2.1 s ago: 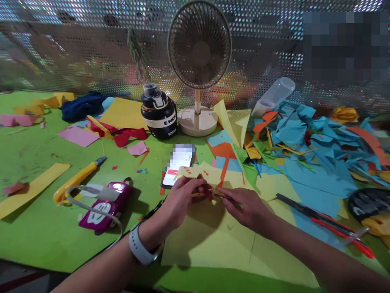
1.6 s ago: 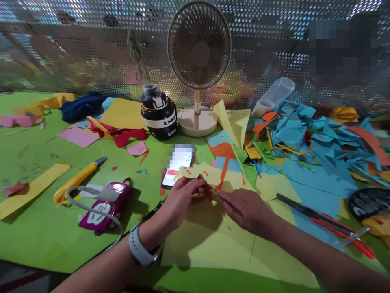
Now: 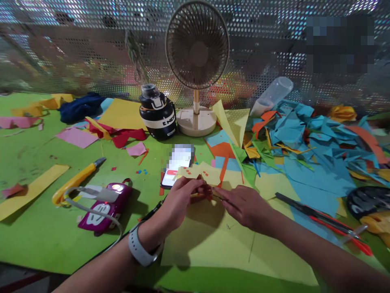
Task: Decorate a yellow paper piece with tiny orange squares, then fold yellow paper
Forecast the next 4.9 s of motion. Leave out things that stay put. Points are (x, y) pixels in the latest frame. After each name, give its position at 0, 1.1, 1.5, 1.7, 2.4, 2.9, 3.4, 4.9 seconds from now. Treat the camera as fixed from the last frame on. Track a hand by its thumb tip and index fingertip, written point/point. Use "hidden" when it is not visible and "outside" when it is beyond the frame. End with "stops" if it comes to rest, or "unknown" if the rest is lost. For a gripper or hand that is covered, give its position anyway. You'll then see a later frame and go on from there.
small yellow paper piece with orange squares: (199, 176) (205, 177) (205, 177) (206, 178) (211, 182) (213, 183) (213, 183) (209, 184)
metal tweezers: (221, 195) (239, 196) (240, 196) (248, 180) hidden hidden hidden (236, 172)
left hand: (204, 180)/(203, 183) (211, 188)/(212, 182) (211, 190)/(211, 184) (211, 190)/(212, 184) (216, 199)/(218, 191) (217, 201)/(221, 192) (216, 203)/(218, 199) (223, 192)/(217, 200)
right hand: (223, 203)/(213, 189) (242, 197)/(232, 178) (243, 198)/(235, 181) (254, 189)/(245, 174) (230, 203)/(223, 175) (231, 201)/(223, 176) (229, 199)/(221, 178) (227, 196)/(223, 184)

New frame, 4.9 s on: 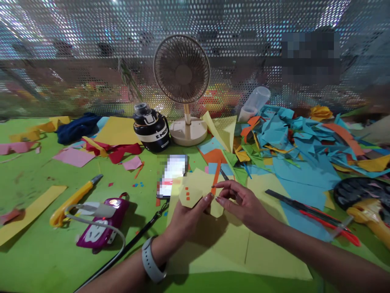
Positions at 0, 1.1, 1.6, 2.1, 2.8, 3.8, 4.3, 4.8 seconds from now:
small yellow paper piece with orange squares: (200, 190) (197, 189) (196, 191) (210, 194) (226, 194) (243, 178) (249, 170) (269, 119)
metal tweezers: (225, 176) hidden (229, 173) (241, 184) (254, 177) (271, 170) (277, 167) hidden
left hand: (213, 195)/(210, 203) (206, 194)/(208, 196) (205, 195)/(207, 195) unknown
right hand: (218, 198)/(214, 188) (263, 168)/(255, 161) (220, 197)/(219, 188) (232, 200)/(237, 205) (248, 197)/(256, 206) (260, 183)/(266, 188) (265, 176)/(273, 181) (276, 121)/(279, 127)

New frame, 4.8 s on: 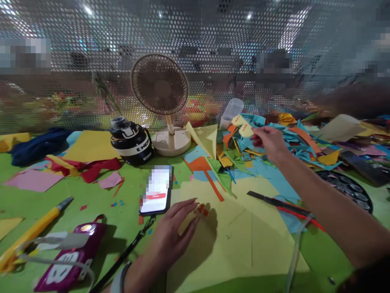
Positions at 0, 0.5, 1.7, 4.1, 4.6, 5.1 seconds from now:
small yellow paper piece with orange squares: (243, 126) (235, 145) stops
metal tweezers: hidden hidden (227, 191) (236, 178) (259, 157) (248, 179)
narrow orange paper strip: (214, 186) (214, 186) (214, 186) (217, 178) (215, 175) (215, 175)
left hand: (196, 218)/(201, 206) (198, 222)/(203, 221) outside/(235, 251) (218, 262)/(225, 257) unknown
right hand: (249, 128)/(253, 133) (245, 151)/(248, 136) (230, 218)/(220, 196) (236, 194)/(234, 195) (252, 172)/(251, 164) (233, 208)/(240, 200)

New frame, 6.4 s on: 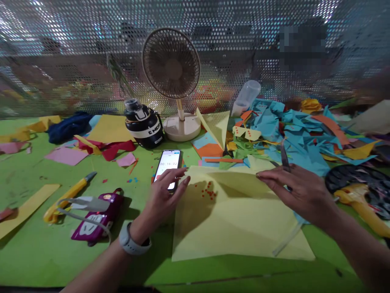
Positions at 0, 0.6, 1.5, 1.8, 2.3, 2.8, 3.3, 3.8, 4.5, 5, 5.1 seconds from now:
metal tweezers: (285, 159) (282, 170) (283, 178) (289, 179) (287, 183) (287, 181) (294, 179) (286, 175) stops
plain yellow paper sheet: (230, 195) (237, 192) (240, 182) (242, 176) (250, 177) (256, 177) (255, 178) (256, 177) (248, 174) (243, 174) (243, 174)
left hand: (187, 180)/(190, 172) (198, 183)/(198, 178) (220, 176)/(212, 182) (220, 166)/(216, 163) (242, 187)/(243, 192) (251, 200)/(253, 198) (238, 181)/(234, 181) (235, 181)/(232, 182) (237, 181)/(235, 172) (249, 220)/(246, 192) (248, 221)/(245, 193)
right hand: (267, 178)/(258, 178) (267, 178)/(264, 178) (279, 193)/(260, 191) (282, 196)/(263, 188) (274, 199)/(263, 194) (272, 197)/(266, 199) (274, 193)/(274, 196) (273, 200)/(268, 182) (254, 227)/(247, 192) (254, 226)/(248, 195) (255, 234)/(246, 198)

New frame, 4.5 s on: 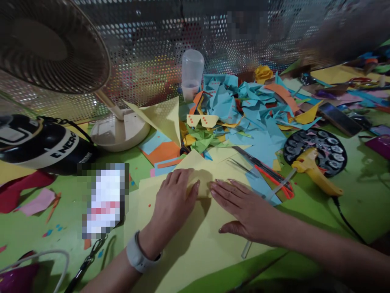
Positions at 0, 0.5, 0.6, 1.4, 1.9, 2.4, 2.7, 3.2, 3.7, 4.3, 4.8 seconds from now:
plain yellow paper sheet: (206, 175) (201, 175) (202, 175) (201, 174) (201, 175) (200, 173) (200, 174) (202, 176) (200, 178) (196, 179) (177, 179)
left hand: (196, 185)/(194, 174) (216, 226)/(209, 194) stops
right hand: (220, 235)/(210, 194) (219, 236)/(210, 199) (221, 245)/(209, 203) (221, 254)/(208, 204) (223, 252)/(209, 200) (220, 245)/(207, 197) (220, 230)/(211, 191) (229, 180)/(233, 177) (218, 175)/(231, 179) (213, 176)/(226, 178) (208, 182)/(218, 187)

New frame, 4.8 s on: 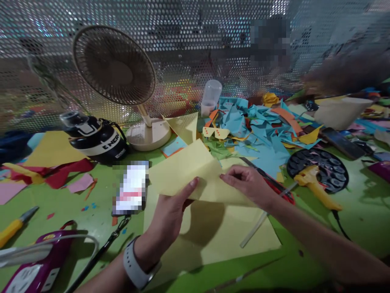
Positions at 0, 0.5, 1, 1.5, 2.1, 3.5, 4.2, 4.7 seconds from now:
plain yellow paper sheet: (196, 173) (200, 176) (201, 178) (200, 180) (186, 168) (184, 167) stops
left hand: (195, 180)/(189, 167) (200, 186)/(191, 171) (204, 190)/(195, 174) (205, 191)/(194, 175) (190, 178)/(181, 167) (187, 178)/(180, 172) (187, 176)/(179, 170) (186, 174)/(178, 166)
right hand: (221, 177)/(228, 184) (217, 179)/(226, 186) (219, 178)/(225, 187) (219, 178)/(225, 187) (216, 186)/(215, 183) (229, 173)/(222, 182) (230, 173)/(225, 180) (229, 176)/(223, 182)

